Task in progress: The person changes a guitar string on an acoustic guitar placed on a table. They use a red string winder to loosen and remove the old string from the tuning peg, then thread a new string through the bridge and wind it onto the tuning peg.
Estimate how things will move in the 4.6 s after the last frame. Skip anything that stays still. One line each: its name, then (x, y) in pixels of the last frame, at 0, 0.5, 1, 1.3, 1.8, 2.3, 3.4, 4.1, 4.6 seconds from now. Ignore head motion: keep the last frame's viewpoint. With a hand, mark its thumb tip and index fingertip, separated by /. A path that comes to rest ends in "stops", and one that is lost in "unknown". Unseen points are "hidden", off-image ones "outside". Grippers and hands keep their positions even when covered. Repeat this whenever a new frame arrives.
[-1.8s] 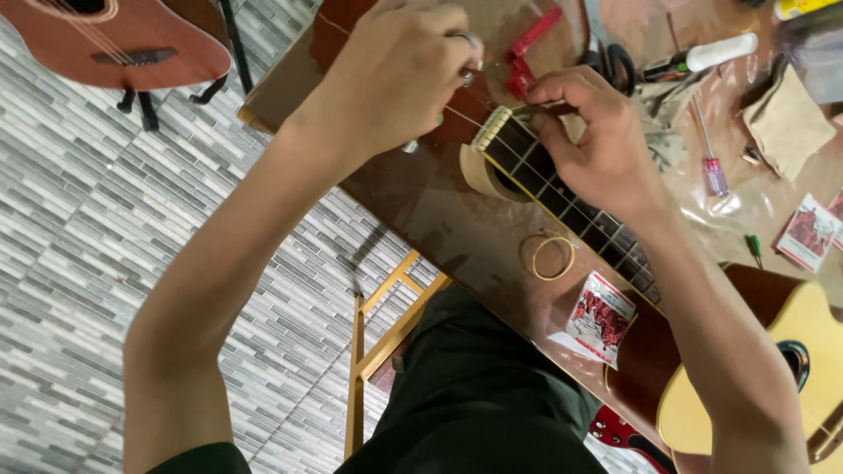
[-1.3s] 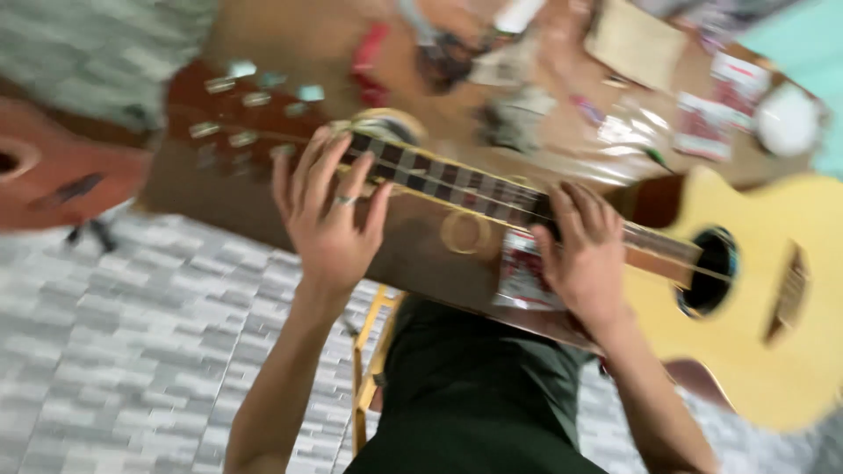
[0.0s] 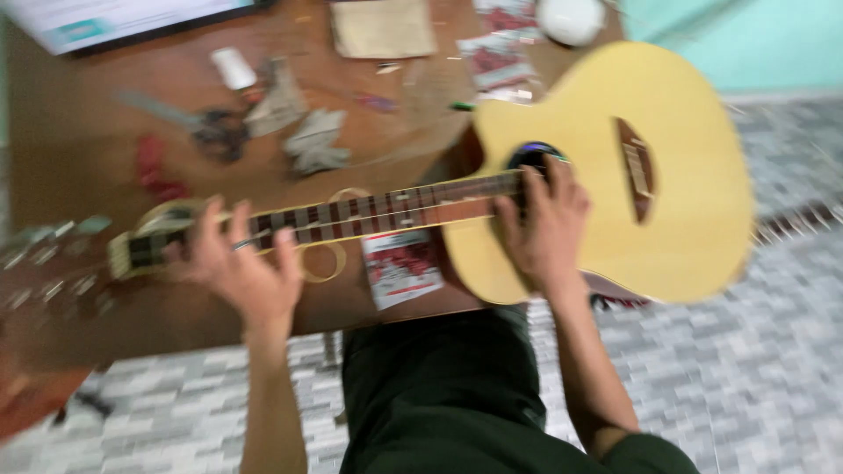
thin guitar string: hidden (354, 211) (363, 203) (363, 202) stops
left hand: (286, 231)/(244, 202) (96, 203)/(46, 236) (120, 216)/(94, 217) (119, 221)/(107, 219) (95, 225)/(90, 229) (74, 235)/(73, 214) (75, 227)/(96, 230) (92, 231)/(83, 235) (67, 231)/(102, 226)

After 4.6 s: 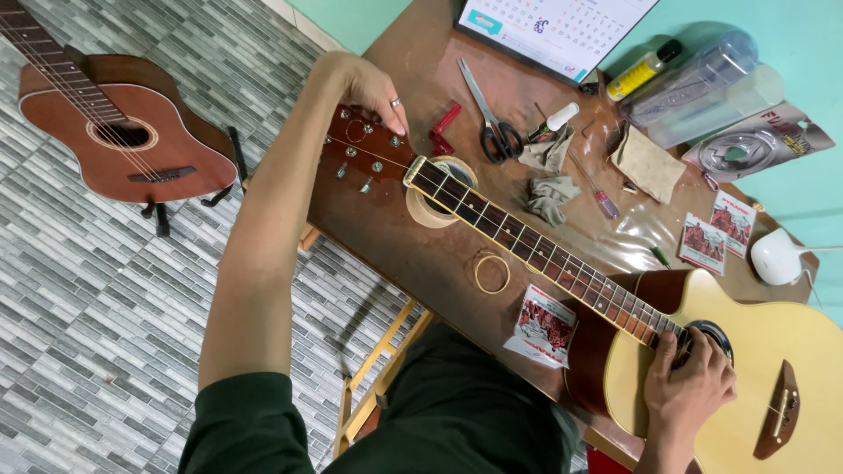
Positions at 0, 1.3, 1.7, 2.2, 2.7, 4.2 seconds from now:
left hand: (399, 129)/(404, 139) (409, 140)/(392, 143) (403, 134)/(400, 136) (418, 144)/(387, 125) (399, 131)/(411, 135) (402, 132)/(408, 137)

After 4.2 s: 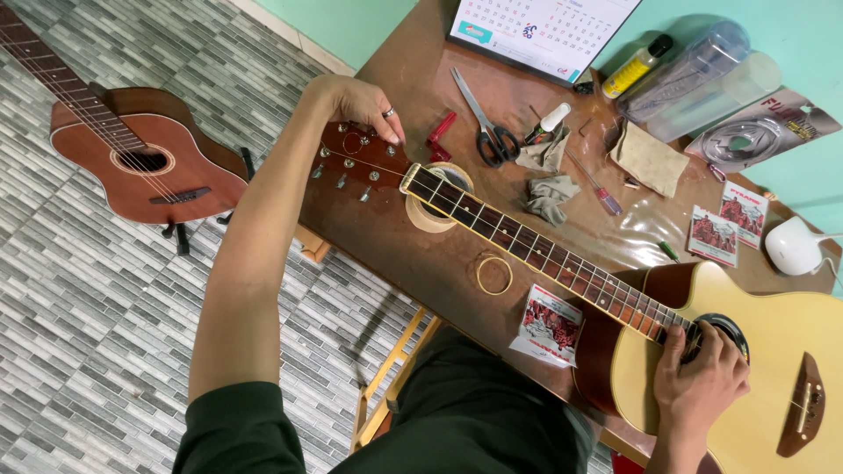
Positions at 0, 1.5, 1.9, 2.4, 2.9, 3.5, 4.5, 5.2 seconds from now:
red string winder: (439, 137) (439, 137) (439, 137) (439, 137) hidden hidden (416, 120) (426, 143)
thin guitar string: (548, 258) (547, 262) (549, 263) (550, 261) (512, 234) (487, 217) (502, 225) (503, 226)
left hand: (395, 142)/(402, 147) (405, 147)/(382, 139) (386, 142)/(403, 154) (401, 151)/(406, 142) (440, 210)/(433, 192) (463, 216)/(456, 184) stops
right hand: (675, 328)/(705, 324) (702, 332)/(702, 328) (678, 319)/(680, 315) (642, 300)/(644, 296) (422, 145)/(406, 133) (398, 152)/(390, 146) (431, 120)/(436, 118) (414, 110)/(438, 128)

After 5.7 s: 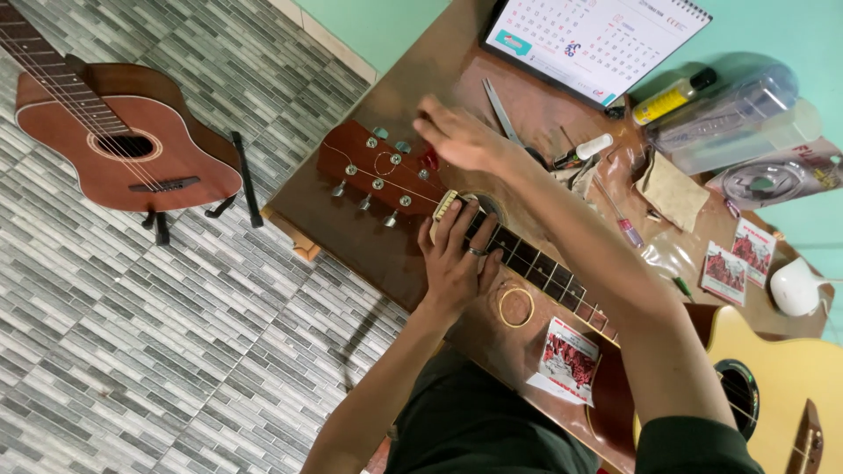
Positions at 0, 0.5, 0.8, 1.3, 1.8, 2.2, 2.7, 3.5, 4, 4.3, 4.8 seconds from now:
red string winder: (429, 155) (432, 150) (438, 147) (444, 161) (423, 145) (422, 142) (439, 156) (441, 161) (457, 151) stops
left hand: (497, 250)/(495, 216) (497, 250)/(497, 216) (498, 249)/(495, 215) (499, 251)/(497, 218) (498, 251)/(495, 216) (499, 251)/(496, 217) (500, 253)/(496, 218) (454, 220)/(459, 204) (446, 186)/(447, 189) (443, 187)/(438, 185) (447, 188)/(440, 193)
right hand: (419, 128)/(420, 120) (442, 137)/(436, 125) (436, 154)/(440, 150) (450, 145)/(465, 153) (416, 126)/(432, 132) (420, 113)/(432, 127) (438, 145)/(454, 150) (445, 144)/(459, 151) (452, 148)/(461, 146) (414, 118)/(430, 131) (441, 136)/(457, 143)

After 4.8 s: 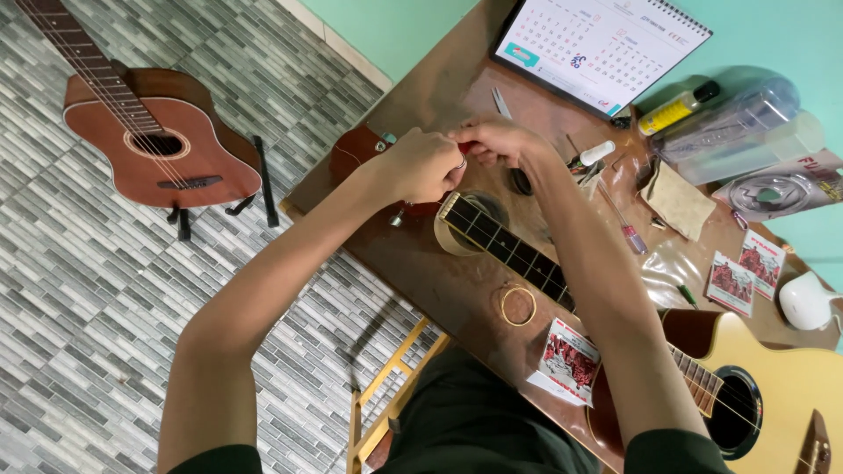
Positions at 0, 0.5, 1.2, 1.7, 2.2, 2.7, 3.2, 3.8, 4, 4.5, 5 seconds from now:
red string winder: (464, 146) (438, 142) (433, 154) (456, 131) (457, 138) (464, 129) (453, 153) (441, 137) (451, 157) (442, 136) (450, 149)
thin guitar string: (528, 258) (526, 255) (521, 245) stops
left hand: (453, 184)/(446, 189) (450, 236)/(447, 227) (462, 217)/(452, 195) (460, 208)/(449, 234) (468, 203)/(447, 184) (460, 198)/(448, 186) (468, 194)/(457, 209) (466, 202)/(461, 189) (463, 201)/(459, 189) (463, 201)/(464, 206) (464, 201)/(463, 207)
right hand: (449, 136)/(464, 143) (437, 110)/(447, 119) (432, 139)/(442, 139) (456, 129)/(473, 126) (439, 127)/(457, 119) (446, 125)/(465, 113) (447, 166)/(455, 161) (437, 118)/(450, 128) (459, 147)/(465, 147) (440, 118)/(444, 125) (449, 149)/(455, 146)

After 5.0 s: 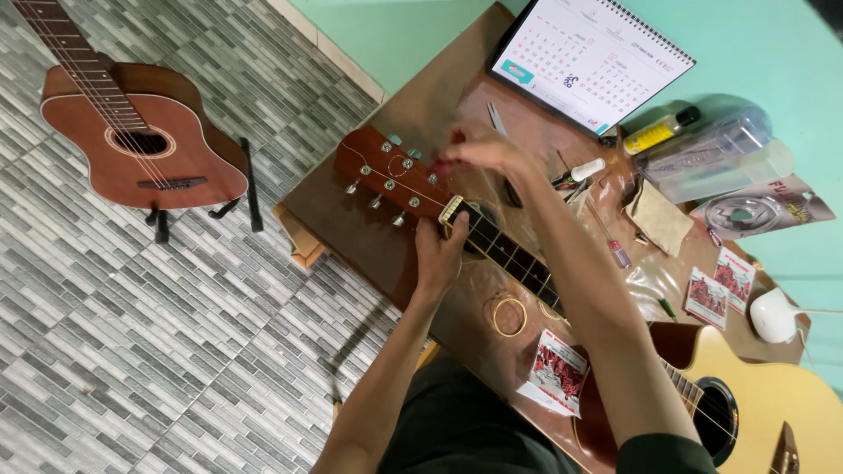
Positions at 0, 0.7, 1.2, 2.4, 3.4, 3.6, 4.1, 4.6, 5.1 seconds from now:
left hand: (462, 215)/(460, 221) (465, 211)/(459, 229) (464, 210)/(455, 226) (463, 209)/(457, 235) (463, 217)/(459, 213) (465, 211)/(457, 238) stops
right hand: (446, 164)/(451, 161) (437, 163)/(448, 163) (462, 163)/(466, 161) (456, 145)/(470, 154) (451, 170)/(465, 169) (425, 138)/(436, 140) (441, 174)/(450, 169) (459, 163)/(472, 162) (426, 140)/(436, 141)

